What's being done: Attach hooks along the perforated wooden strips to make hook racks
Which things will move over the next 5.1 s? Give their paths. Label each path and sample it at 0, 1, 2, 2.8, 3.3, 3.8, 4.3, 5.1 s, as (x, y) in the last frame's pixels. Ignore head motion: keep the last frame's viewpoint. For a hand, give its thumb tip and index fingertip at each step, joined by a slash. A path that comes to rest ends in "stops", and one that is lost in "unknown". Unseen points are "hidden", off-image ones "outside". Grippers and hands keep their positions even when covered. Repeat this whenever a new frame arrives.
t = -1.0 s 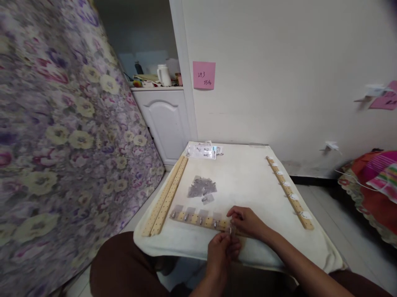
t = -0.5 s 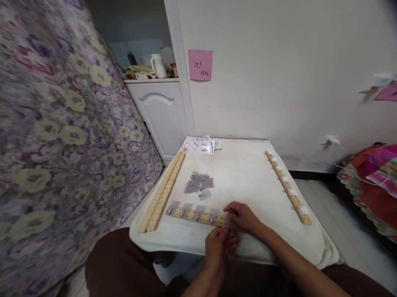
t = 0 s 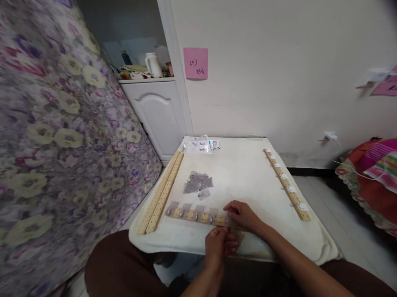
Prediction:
left hand: (229, 227)/(228, 231) (228, 225)/(228, 231) (228, 223)/(229, 232) (228, 225)/(228, 231) (228, 224)/(228, 232) (228, 224)/(228, 231) (228, 224)/(228, 232) (232, 231)/(231, 238)
right hand: (232, 214)/(225, 211) (232, 213)/(225, 210) (230, 218)/(226, 211) (230, 218)/(225, 211) (230, 218)/(225, 211) (229, 219)/(225, 209) (229, 219)/(225, 211) (237, 209)/(233, 207)

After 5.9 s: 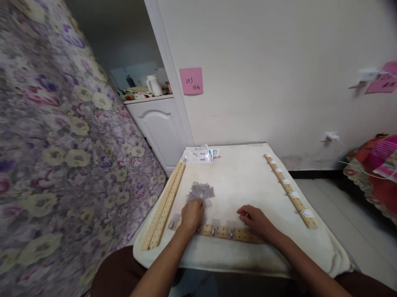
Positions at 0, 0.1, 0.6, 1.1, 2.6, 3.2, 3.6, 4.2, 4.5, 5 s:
clear square metal hook: (207, 204) (207, 204) (230, 206) (249, 223) (250, 235) stops
left hand: (201, 206)/(203, 208) (201, 206)/(203, 208) (225, 214)/(227, 216) (242, 228)/(240, 232) (250, 241)/(252, 247) stops
right hand: (243, 217)/(239, 215) (243, 216)/(239, 215) (240, 210)/(237, 206) (248, 217)/(247, 217) (247, 224)/(244, 226) (248, 223)/(243, 225) (249, 224)/(244, 225) (249, 227)/(244, 224) (251, 231)/(244, 224) (251, 232)/(244, 224)

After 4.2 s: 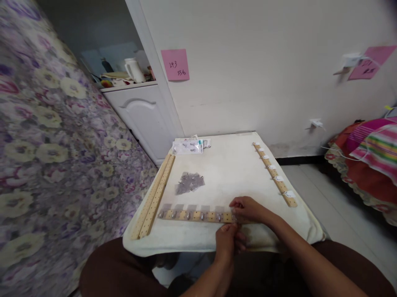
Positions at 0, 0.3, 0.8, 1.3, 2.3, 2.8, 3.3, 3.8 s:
left hand: (238, 222)/(239, 229) (237, 222)/(239, 229) (236, 224)/(239, 229) (237, 222)/(239, 228) (235, 222)/(239, 229) (215, 207)/(216, 212) (189, 189)/(190, 190) (189, 192)/(190, 193)
right hand: (235, 212)/(231, 209) (236, 215)/(231, 209) (237, 215)/(231, 208) (236, 216)/(231, 209) (240, 199)/(236, 197) stops

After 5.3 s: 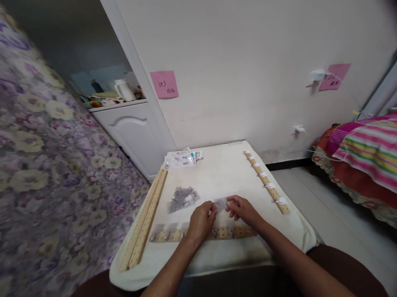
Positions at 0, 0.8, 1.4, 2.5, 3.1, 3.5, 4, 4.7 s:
clear square metal hook: (216, 206) (208, 211) (217, 215) (226, 210) (249, 227) stops
left hand: (214, 212)/(216, 214) (208, 213)/(208, 217) (213, 213)/(212, 217) (220, 215)/(224, 220) (255, 242)/(255, 245) (251, 238)/(253, 242) stops
right hand: (228, 204)/(226, 201) (229, 204)/(225, 196) (225, 219)/(219, 207) (231, 210)/(231, 214) (248, 223)/(247, 222) (248, 223)/(247, 222) (249, 223)/(246, 222) (250, 228)/(246, 221)

